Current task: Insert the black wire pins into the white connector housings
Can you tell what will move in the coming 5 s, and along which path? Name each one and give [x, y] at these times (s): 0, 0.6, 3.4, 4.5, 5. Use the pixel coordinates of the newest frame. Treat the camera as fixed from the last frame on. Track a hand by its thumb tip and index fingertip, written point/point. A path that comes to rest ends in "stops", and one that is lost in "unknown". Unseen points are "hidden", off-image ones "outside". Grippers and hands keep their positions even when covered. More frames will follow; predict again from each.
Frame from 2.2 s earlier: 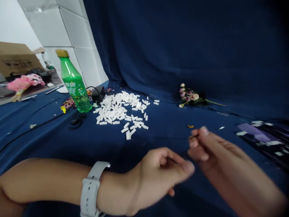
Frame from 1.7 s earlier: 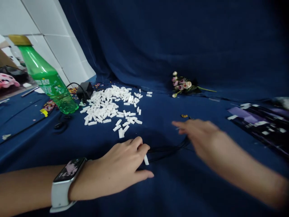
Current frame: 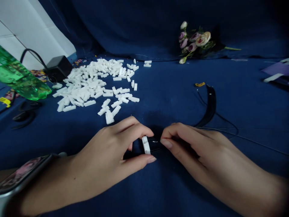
white connector housing with attached black wires: [146, 145] [147, 148] [150, 153] stops
black wire with metal pin: hidden hidden [236, 158] [224, 129] [254, 79]
left hand: [149, 153]/[153, 140] [148, 154]/[152, 146] [220, 114]/[216, 117] [224, 99]/[209, 102] [239, 63]/[218, 71]
right hand: [166, 137]/[161, 142] [168, 144]/[164, 151] unknown

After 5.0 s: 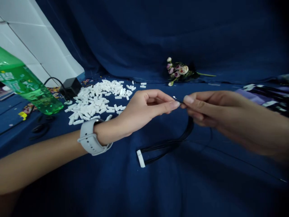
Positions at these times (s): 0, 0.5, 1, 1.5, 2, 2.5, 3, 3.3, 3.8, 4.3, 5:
white connector housing with attached black wires: [141, 159] [139, 154] [139, 146] [141, 148] [142, 150] stops
black wire with metal pin: [194, 112] [157, 140] [154, 148] [154, 145] [152, 148] [152, 147] [151, 147] [150, 147] [152, 147] [151, 147] [150, 149]
left hand: [182, 104]/[177, 106] [148, 164]/[145, 151] [146, 153]/[144, 143] [144, 148]/[144, 144] [145, 151]/[145, 146] stops
right hand: [191, 96]/[190, 108] [163, 147]/[156, 147] [162, 149]/[155, 151] [164, 145]/[156, 149] [166, 148]/[153, 152] [158, 157]/[154, 150] [161, 146]/[154, 148] [162, 145]/[153, 147] [163, 147]/[155, 149] [156, 151]/[154, 149] [157, 146]/[152, 146]

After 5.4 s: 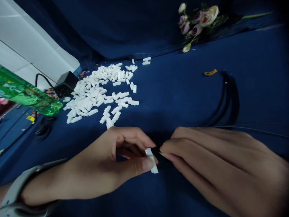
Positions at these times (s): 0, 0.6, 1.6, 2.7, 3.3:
black wire with metal pin: [161, 151] [161, 150] [165, 146] [161, 152] [158, 146]
left hand: [159, 165]/[160, 158] [158, 163]/[160, 152] [156, 159]/[156, 152] [158, 166]/[158, 156] [153, 162]/[156, 146]
right hand: [182, 157]/[169, 157] [172, 152]/[164, 154] [189, 148]/[167, 150] [174, 153]/[162, 155] [167, 151]/[160, 153]

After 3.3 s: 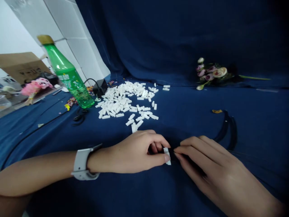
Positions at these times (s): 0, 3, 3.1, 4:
black wire with metal pin: [175, 151] [193, 156] [195, 155] [178, 161]
left hand: [171, 158]/[172, 151] [157, 155]/[162, 153] [157, 155]/[162, 153] [158, 158]/[163, 161]
right hand: [182, 154]/[175, 156] [209, 160]/[192, 158] [209, 163]/[190, 155] [191, 165]/[178, 161]

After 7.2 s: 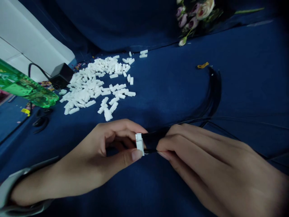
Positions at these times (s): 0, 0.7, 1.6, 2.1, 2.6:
white connector housing with attached black wires: [140, 144] [135, 138] [141, 150] [136, 145] [137, 145]
black wire with metal pin: [158, 151] [161, 139] [203, 177] [207, 174] [189, 174]
left hand: [143, 149]/[151, 137] [140, 145]/[147, 130] [147, 158]/[151, 140] [144, 156]/[144, 143] [144, 153]/[145, 138]
right hand: [162, 167]/[160, 158] [178, 140]/[166, 144] [181, 157]/[161, 143] [190, 143]/[171, 143] [182, 148]/[163, 147]

